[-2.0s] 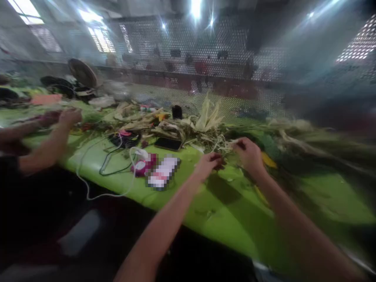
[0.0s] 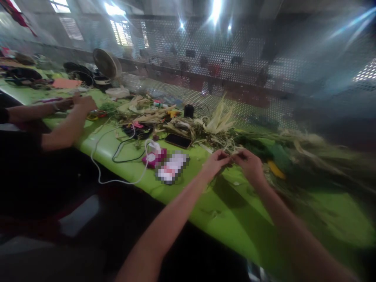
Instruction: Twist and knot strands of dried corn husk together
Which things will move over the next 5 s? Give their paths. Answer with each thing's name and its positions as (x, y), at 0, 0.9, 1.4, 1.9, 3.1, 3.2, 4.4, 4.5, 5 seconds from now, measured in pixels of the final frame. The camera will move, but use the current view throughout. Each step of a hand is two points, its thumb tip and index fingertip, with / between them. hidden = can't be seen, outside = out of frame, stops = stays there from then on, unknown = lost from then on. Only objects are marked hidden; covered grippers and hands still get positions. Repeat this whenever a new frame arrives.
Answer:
left hand: (233, 159)/(227, 159) (226, 158)/(224, 157) (228, 158)/(227, 159) (222, 150)/(225, 156) (229, 162)/(227, 160) (231, 161)/(227, 160) (226, 156)/(224, 156) stops
right hand: (233, 156)/(233, 158) (228, 159)/(230, 159) (229, 157)/(231, 157) (230, 161)/(231, 161) (230, 158)/(233, 161) (230, 158)/(233, 161) (288, 200)/(286, 197) (284, 204)/(283, 202) (273, 182)/(268, 180)

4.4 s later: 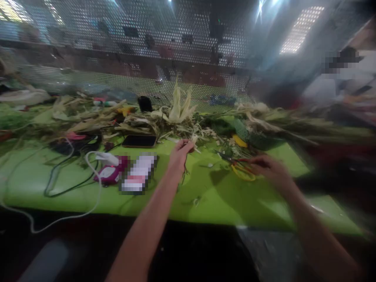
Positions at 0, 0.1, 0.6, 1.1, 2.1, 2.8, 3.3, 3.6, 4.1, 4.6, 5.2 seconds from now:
twisted corn husk strands: (192, 144) (192, 145) (191, 142) (189, 141) (188, 140) (187, 141) (185, 139) (183, 138) (196, 142) (189, 140) (199, 144)
left hand: (194, 144)/(192, 144) (194, 144)/(192, 144) (192, 143)/(189, 144) (189, 143)/(186, 143) (188, 142)/(185, 143) (189, 141)/(186, 143) (186, 140)/(183, 141) (185, 140)/(182, 141) (197, 144)/(194, 146) (189, 141)/(186, 140) (201, 146)/(197, 147)
right hand: (251, 165)/(250, 163) (250, 168)/(249, 167) (239, 154)/(235, 153) (241, 148)/(237, 147) (243, 172)/(242, 171) (211, 165)/(208, 166) (227, 114)/(233, 114) (237, 84)/(240, 87) (203, 144)/(202, 145) (207, 142)/(207, 144) (202, 144)/(202, 144)

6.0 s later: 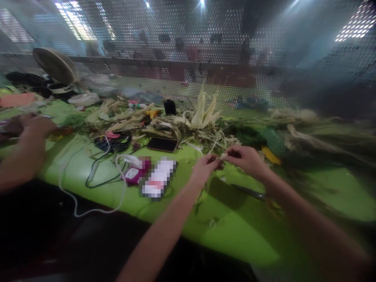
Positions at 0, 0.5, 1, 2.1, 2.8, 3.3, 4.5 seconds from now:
twisted corn husk strands: (222, 157) (226, 164) (220, 157) (219, 158) (227, 164) (215, 158) (222, 162)
left hand: (224, 159)/(221, 160) (230, 171)/(227, 170) (220, 155)/(214, 156) (220, 157)/(214, 156) (229, 168)/(224, 165) (218, 156)/(212, 156) (224, 169)/(222, 166)
right hand: (225, 157)/(226, 158) (228, 162)/(228, 163) (225, 159)/(224, 161) (224, 159)/(224, 160) (227, 160)/(230, 161) (222, 160)/(219, 162) (225, 160)/(225, 162)

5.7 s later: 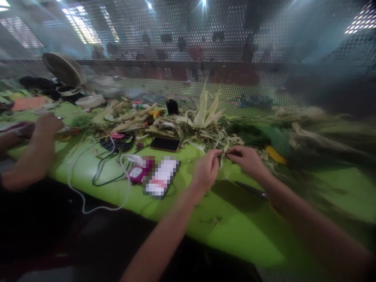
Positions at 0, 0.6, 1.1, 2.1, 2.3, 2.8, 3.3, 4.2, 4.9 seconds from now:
twisted corn husk strands: (223, 156) (221, 157) (220, 162) (224, 165) (224, 165) (221, 164) (222, 164) (222, 165) (221, 160)
left hand: (217, 159)/(222, 153) (217, 157)/(215, 160) (221, 158)/(220, 162) (224, 163)/(222, 162) (225, 163)/(221, 162) (221, 164)/(218, 160) (215, 160)/(220, 157) (218, 160)/(224, 160) (217, 159)/(218, 158)
right hand: (226, 156)/(226, 157) (224, 157)/(228, 158) (222, 165)/(222, 165) (228, 159)/(226, 158) (230, 158)/(229, 159) (224, 164)/(222, 161) (222, 165)/(219, 157) (227, 160)/(226, 158) (227, 155)/(228, 157)

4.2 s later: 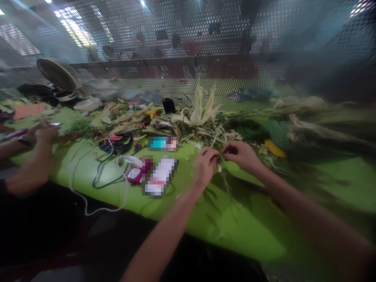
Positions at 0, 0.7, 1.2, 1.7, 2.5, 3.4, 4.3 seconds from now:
twisted corn husk strands: (220, 161) (218, 157) (219, 156) (220, 155) (221, 156) (221, 156) (221, 152)
left hand: (215, 157)/(221, 157) (214, 156)/(215, 155) (212, 151)/(210, 153) (213, 151)/(209, 154) (220, 155)/(214, 154) (222, 157)/(221, 155) (217, 155)/(216, 154)
right hand: (225, 156)/(223, 154) (224, 152)/(226, 154) (225, 150)/(230, 151) (225, 148)/(230, 150) (222, 150)/(225, 152) (220, 151)/(221, 152) (231, 147)/(230, 144)

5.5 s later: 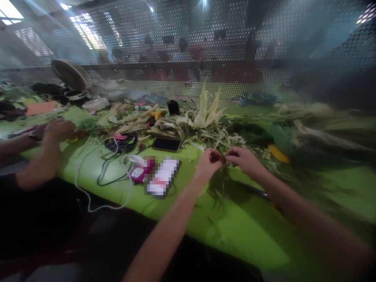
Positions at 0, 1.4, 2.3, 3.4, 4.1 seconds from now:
twisted corn husk strands: (224, 161) (224, 159) (222, 155) (221, 155) (225, 156)
left hand: (224, 161)/(219, 157) (223, 161)/(223, 163) (216, 153)/(215, 155) (218, 152)/(217, 154) (225, 158)/(223, 158)

